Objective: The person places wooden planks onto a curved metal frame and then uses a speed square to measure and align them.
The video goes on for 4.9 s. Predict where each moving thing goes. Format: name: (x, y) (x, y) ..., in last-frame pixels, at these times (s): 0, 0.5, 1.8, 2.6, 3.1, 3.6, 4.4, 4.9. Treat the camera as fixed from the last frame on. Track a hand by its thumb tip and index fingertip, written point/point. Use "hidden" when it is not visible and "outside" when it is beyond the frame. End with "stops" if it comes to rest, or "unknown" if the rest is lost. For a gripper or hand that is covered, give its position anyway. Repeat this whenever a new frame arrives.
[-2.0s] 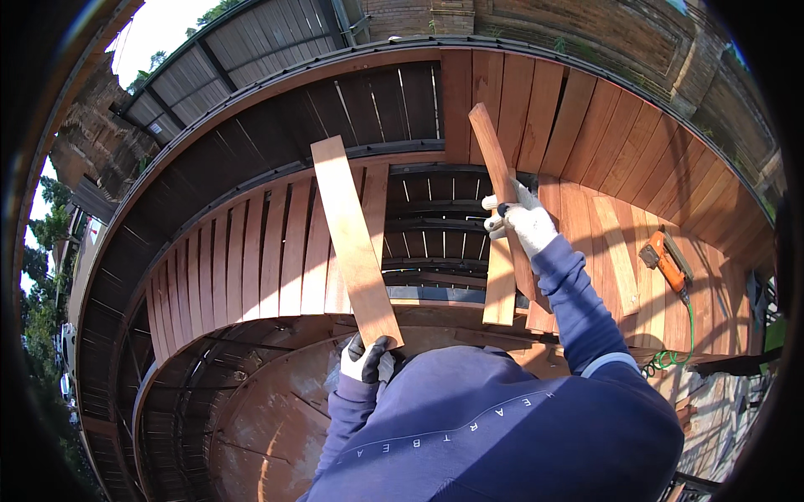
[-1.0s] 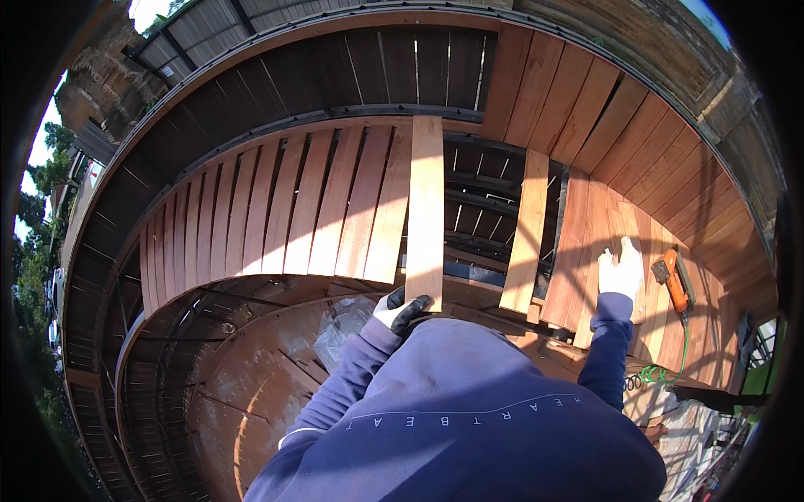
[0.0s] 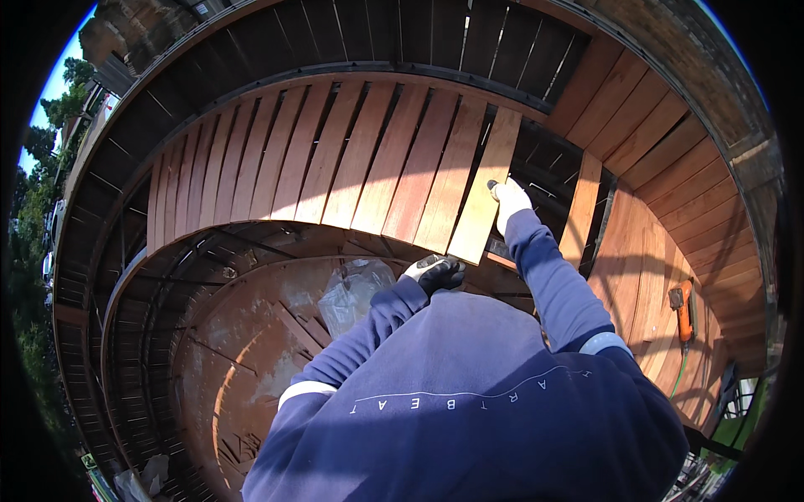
pale wooden plank: (486, 186) (487, 184) (482, 184) (484, 184) (567, 211) (636, 290) (638, 277) (638, 277)
golden tan wooden plank: (580, 211) (580, 211) (580, 211) (580, 211) (580, 211) (580, 211) (580, 211) (588, 240)
left hand: (448, 262)/(455, 267) (436, 255)/(445, 254) (441, 258)/(446, 262) (433, 254)/(444, 260) (460, 275)/(471, 279) (506, 290)/(507, 292) (528, 287)/(533, 295) (537, 295)/(541, 297)
right hand: (493, 188)/(493, 186) (491, 190)/(488, 183) (491, 191)/(487, 181) (487, 188)/(484, 183) (557, 216)/(562, 203) (624, 292)/(635, 284) (631, 294)/(641, 282) (632, 283)/(652, 271)

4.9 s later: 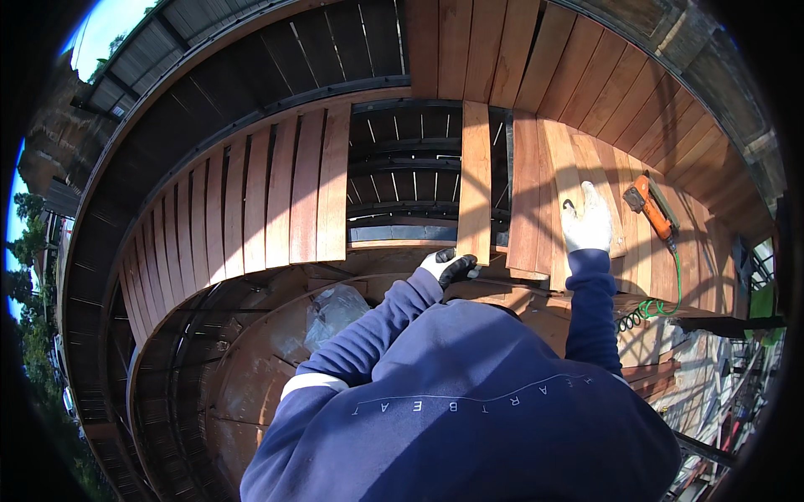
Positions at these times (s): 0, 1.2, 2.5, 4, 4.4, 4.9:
golden tan wooden plank: (475, 184) (369, 181) stops
left hand: (465, 260)/(473, 260) (355, 269)/(361, 266) (368, 268)/(372, 271) (365, 299)/(366, 293) (389, 292)/(391, 291) (408, 299)/(413, 299)
right hand: (568, 205)/(584, 183) (379, 179)/(379, 179) (430, 205)/(426, 190) (512, 213)/(536, 186) (558, 230)/(587, 204) (574, 195)/(569, 175)

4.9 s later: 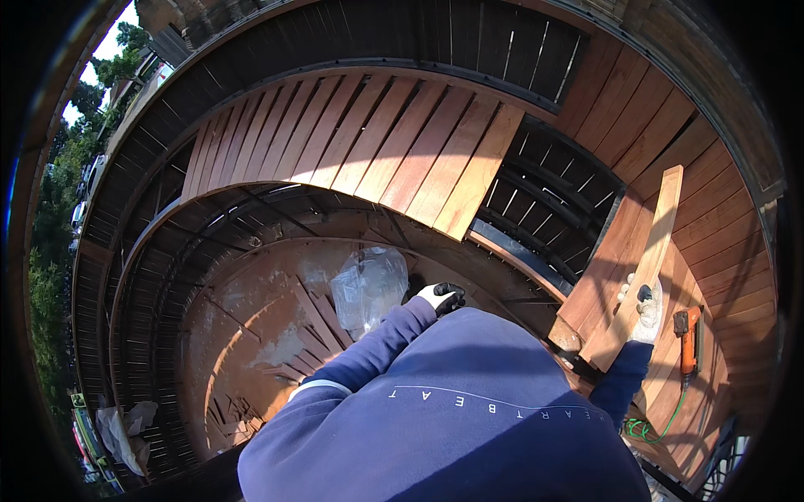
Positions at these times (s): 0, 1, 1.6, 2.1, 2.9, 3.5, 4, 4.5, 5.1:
pale wooden plank: (646, 270) (521, 192) (512, 183) (510, 184) (509, 182) (520, 176) stops
left hand: (458, 293)/(462, 295) (471, 268)/(478, 273) (456, 254)/(467, 258) (455, 250)/(463, 251) (452, 248)/(460, 251) (448, 251)/(451, 253) (557, 442)/(649, 362) (494, 242)/(509, 245) (507, 240)/(514, 245)
right hand: (642, 287)/(647, 269) (523, 195)/(523, 187) (514, 186)/(516, 180) (517, 189)/(517, 182) (511, 185)/(515, 179) (535, 196)/(547, 188) (550, 255)/(568, 227) (644, 290)/(663, 277) (636, 280)/(659, 271)

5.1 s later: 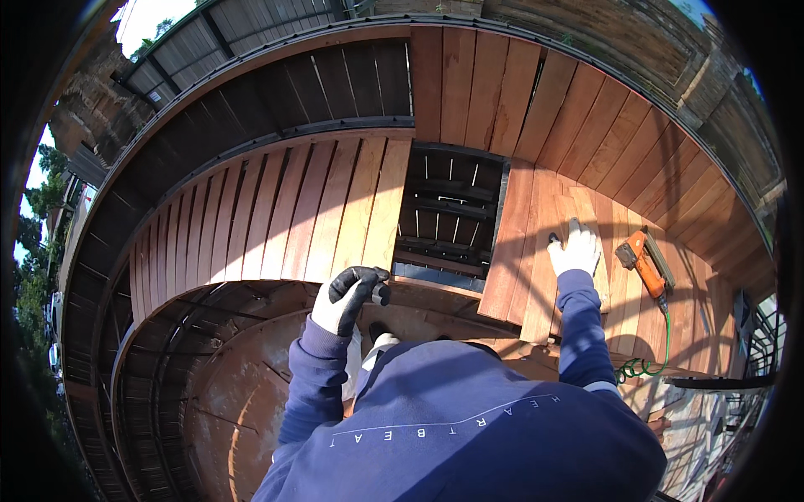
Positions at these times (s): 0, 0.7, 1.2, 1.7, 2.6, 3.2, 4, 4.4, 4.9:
dark red wooden plank: (427, 84) (427, 84) (427, 84) (431, 92) (352, 107) (453, 229) (522, 252) (605, 264) (605, 247)
reddish wooden plank: (456, 85) (456, 85) (456, 85) (456, 85) (456, 85) (456, 85) (456, 85) (456, 85) (440, 81)
left hand: (371, 277)/(384, 277) (385, 184)/(395, 187) (417, 62)/(394, 54) (439, 52)/(427, 51) (333, 85)/(364, 108) (442, 236)/(446, 238) (480, 274)/(483, 260) (437, 184)/(438, 178) (439, 102)/(425, 103)
right hand: (556, 241)/(576, 220) (556, 238)/(577, 221) (555, 242)/(578, 220) (559, 240)/(582, 219) (556, 242)/(580, 221) (464, 279)/(474, 233) (520, 303)/(534, 274) (608, 302)/(616, 285) (612, 305)/(616, 295)

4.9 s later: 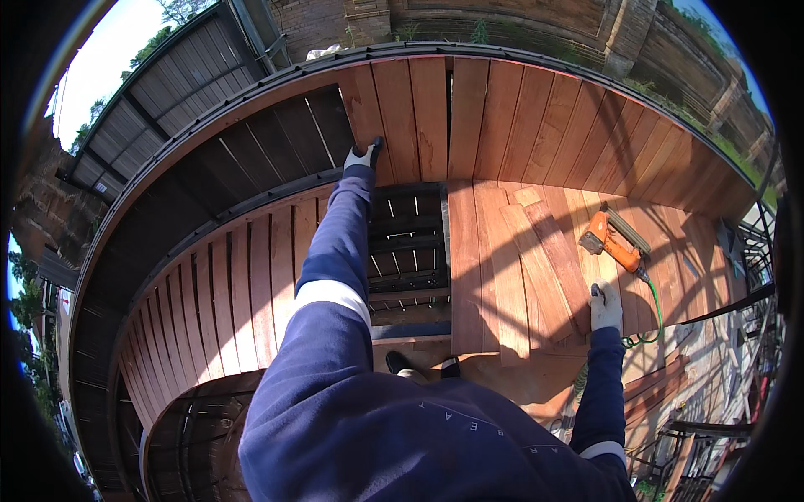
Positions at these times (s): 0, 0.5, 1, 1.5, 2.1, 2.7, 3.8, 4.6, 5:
reddish wooden plank: (366, 122) (373, 211) (590, 282) (608, 363) (572, 294) (596, 318) (588, 298) (453, 314) (636, 283)
reddish wooden plank: (398, 120) (398, 120) (398, 120) (406, 127) (416, 43) (619, 294) (613, 286) (478, 291) (655, 278)
orange-brown wooden plank: (431, 119) (431, 119) (431, 119) (431, 119) (431, 119) (431, 119) (332, 151) (484, 266) (668, 273)
left hand: (372, 140)/(360, 143) (372, 223)/(380, 229) (443, 192)/(438, 194) (409, 153)/(393, 153) (395, 39)/(401, 39) (548, 231)/(545, 229) (330, 168)/(333, 158) (453, 327)/(446, 303) (474, 336)/(482, 323)
right hand: (595, 295)/(597, 284) (601, 291)/(611, 276) (593, 310)/(600, 288) (608, 390)/(615, 366) (584, 323)/(589, 294) (616, 335)/(620, 314) (599, 332)/(607, 307) (467, 356)/(483, 305) (625, 322)/(644, 313)

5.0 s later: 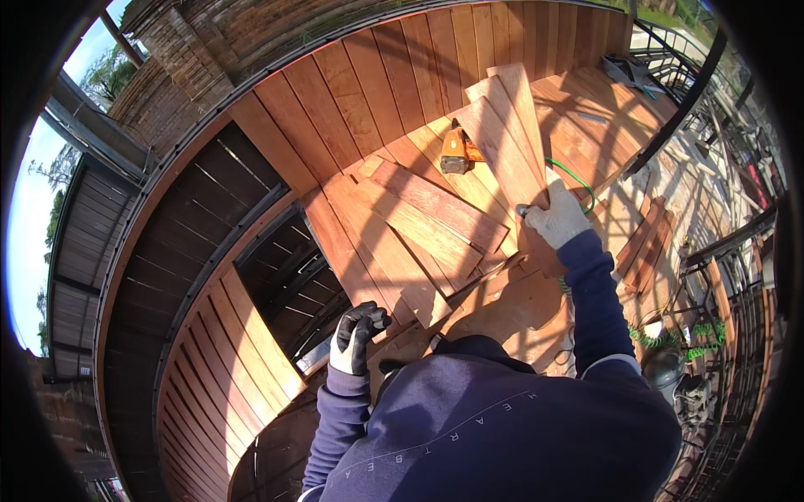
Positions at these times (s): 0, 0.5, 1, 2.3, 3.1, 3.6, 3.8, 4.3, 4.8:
reddish-brown wooden plank: (389, 255) (389, 255) (389, 255) (333, 281) (296, 303) stops
reddish wooden plank: (505, 169) (551, 130) (554, 148) stops
reddish wooden plank: (518, 151) (548, 131) (553, 143) stops
orange-brown wooden plank: (529, 136) (550, 130) (552, 139) stops
left hand: (361, 325)/(370, 307) (366, 361)/(370, 360) (381, 354)/(382, 352) (362, 330)/(353, 314) (325, 382)/(337, 372) (324, 380)/(333, 369) (323, 378)/(333, 370) (330, 377)/(337, 371) (331, 376)/(339, 370)
right hand: (528, 211)/(545, 188) (572, 160)/(576, 135) (429, 302)/(428, 262) (394, 340)/(378, 309) (296, 301)/(290, 291) stops

